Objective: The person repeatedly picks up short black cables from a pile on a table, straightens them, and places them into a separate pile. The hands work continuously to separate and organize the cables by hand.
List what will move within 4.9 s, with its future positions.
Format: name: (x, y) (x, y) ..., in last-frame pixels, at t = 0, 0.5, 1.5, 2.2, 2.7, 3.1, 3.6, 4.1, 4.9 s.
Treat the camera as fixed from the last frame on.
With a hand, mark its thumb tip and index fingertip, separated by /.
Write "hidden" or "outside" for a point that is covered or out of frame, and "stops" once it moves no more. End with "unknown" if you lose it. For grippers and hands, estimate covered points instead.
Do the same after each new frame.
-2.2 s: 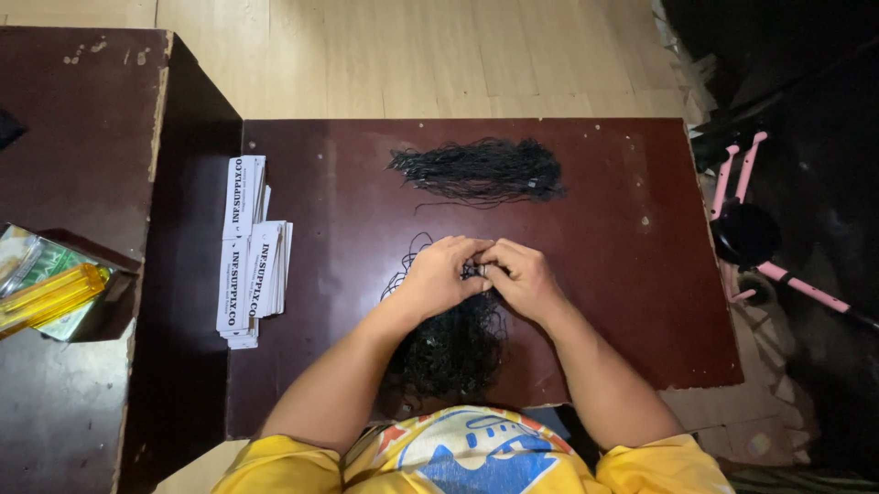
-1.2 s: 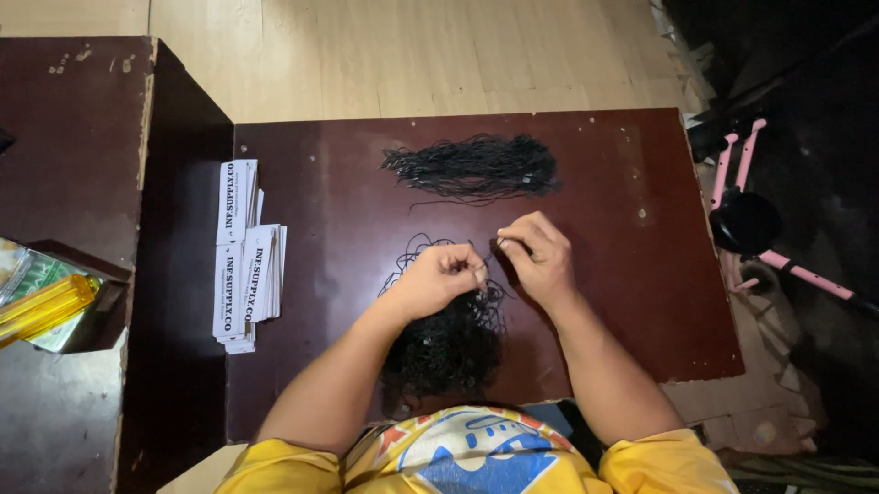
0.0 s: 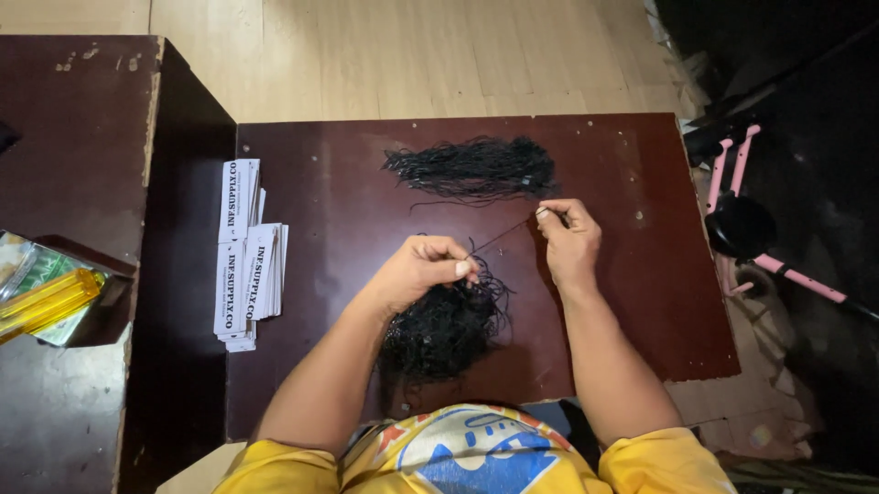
short black cable: (500, 236) (489, 224) (474, 213) (471, 199) hidden hidden hidden hidden hidden
left hand: (470, 267)/(473, 266) (447, 248)/(452, 246) (411, 216)/(413, 213) (443, 238)/(447, 216) (450, 273)/(441, 272) (464, 253)/(469, 239) (459, 242)/(469, 231) (459, 240)/(463, 229) (465, 256)/(468, 243)
right hand: (543, 214)/(542, 205) (540, 215)/(541, 205) (544, 216)/(539, 207) (499, 237)/(498, 211) (499, 238)/(495, 222) (486, 254)/(477, 241) (481, 262)/(478, 261) (478, 256)/(481, 262) (483, 263)/(477, 256)

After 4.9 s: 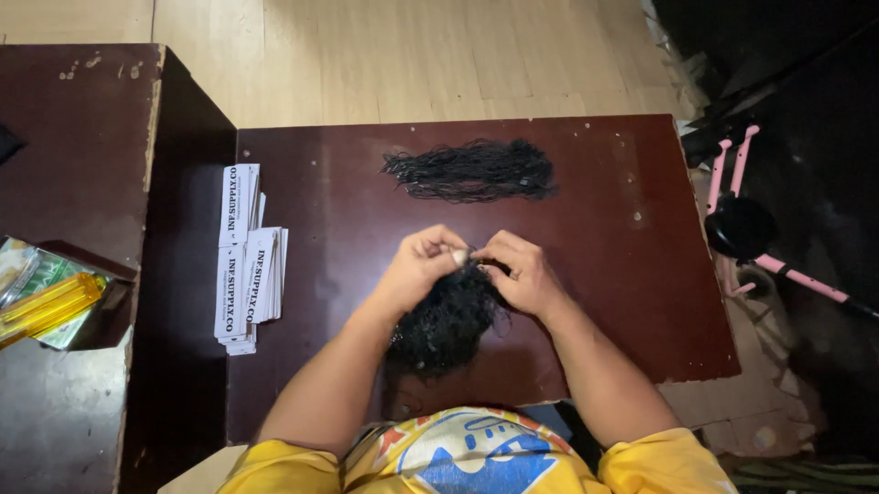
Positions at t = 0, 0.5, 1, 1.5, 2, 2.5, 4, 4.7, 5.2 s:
left hand: (464, 259)/(467, 246) (474, 272)/(473, 259) (469, 281)/(467, 266) (468, 267)/(464, 254) (470, 277)/(459, 265) (469, 272)/(457, 269) (461, 277)/(464, 276) (485, 280)/(489, 255) (469, 265)/(477, 256)
right hand: (482, 265)/(476, 257) (471, 284)/(475, 279) (480, 260)/(481, 250) (478, 267)/(476, 269) (486, 269)/(483, 264) (484, 260)/(486, 266) (495, 254)/(497, 241) (489, 261)/(493, 249) (487, 259)/(481, 242)

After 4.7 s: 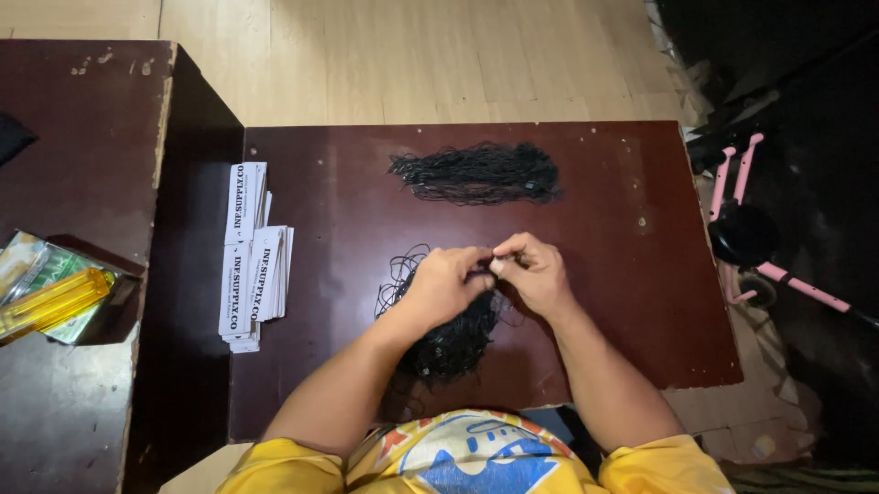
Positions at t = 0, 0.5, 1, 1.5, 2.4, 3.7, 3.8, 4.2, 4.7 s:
short black cable: hidden hidden hidden hidden (495, 267) (493, 238) (494, 240) (480, 228) (476, 218)
left hand: (491, 283)/(495, 257) (475, 267)/(483, 258) (475, 269)/(481, 262) (483, 267)/(485, 264) (497, 287)/(489, 223) (467, 256)/(473, 258) (462, 258)/(471, 259) (440, 228)/(443, 228) (419, 223)/(409, 221)
right hand: (495, 264)/(499, 251) (494, 261)/(488, 244) (499, 258)/(498, 254) (482, 275)/(481, 265) (503, 251)/(497, 244) (534, 228)/(536, 224) stops

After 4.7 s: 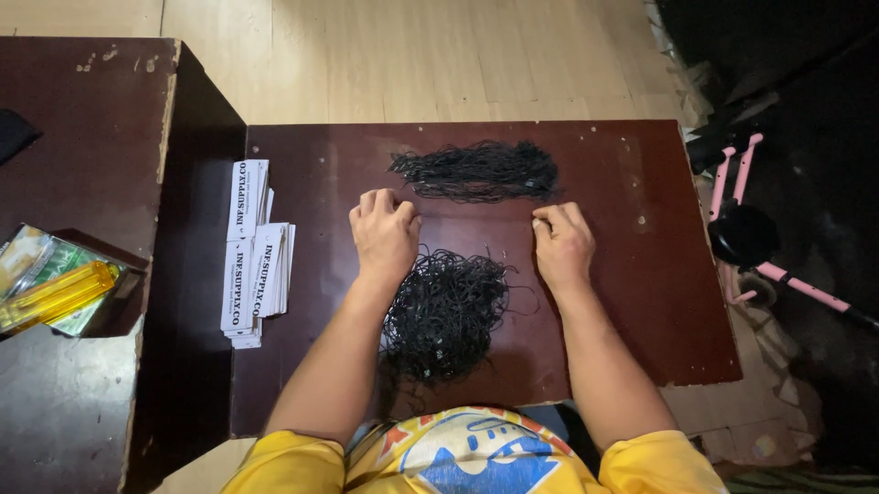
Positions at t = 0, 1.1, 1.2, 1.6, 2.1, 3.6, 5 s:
left hand: (418, 221)/(408, 220) (426, 234)/(417, 204) (432, 232)/(415, 200) (443, 231)/(415, 197) (443, 230)/(415, 196) (464, 270)/(455, 264) (456, 253)/(465, 244)
right hand: (538, 223)/(537, 217) (538, 228)/(540, 213) (532, 226)/(540, 209) (522, 227)/(539, 203) (519, 227)/(538, 197) (485, 264)/(488, 265) (495, 260)/(487, 248)

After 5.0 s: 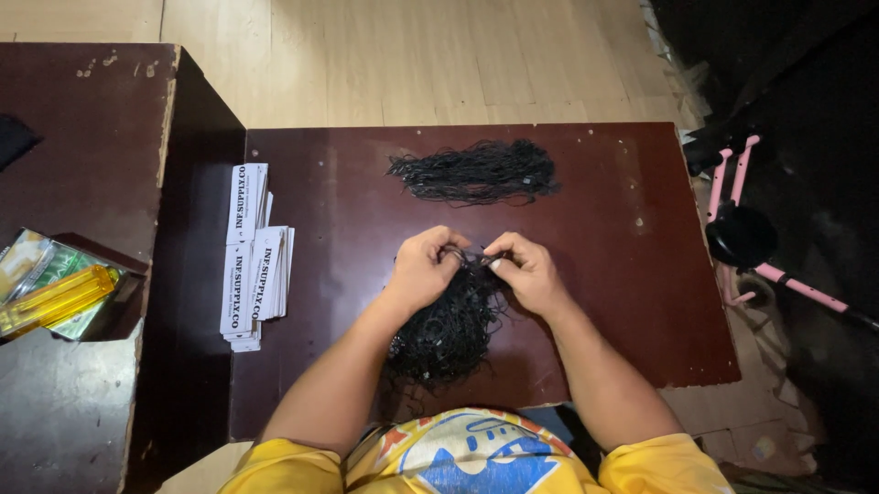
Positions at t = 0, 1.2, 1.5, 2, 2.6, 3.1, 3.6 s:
left hand: (456, 255)/(466, 246) (448, 240)/(456, 228) (445, 248)/(461, 243) (474, 261)/(478, 247) (473, 263)/(475, 260) (479, 276)/(470, 268) (493, 277)/(487, 261)
right hand: (495, 262)/(487, 250) (488, 259)/(487, 255) (508, 246)/(506, 235) (475, 283)/(484, 286) (492, 251)/(485, 247) (485, 261)/(476, 258) (488, 261)/(487, 258)

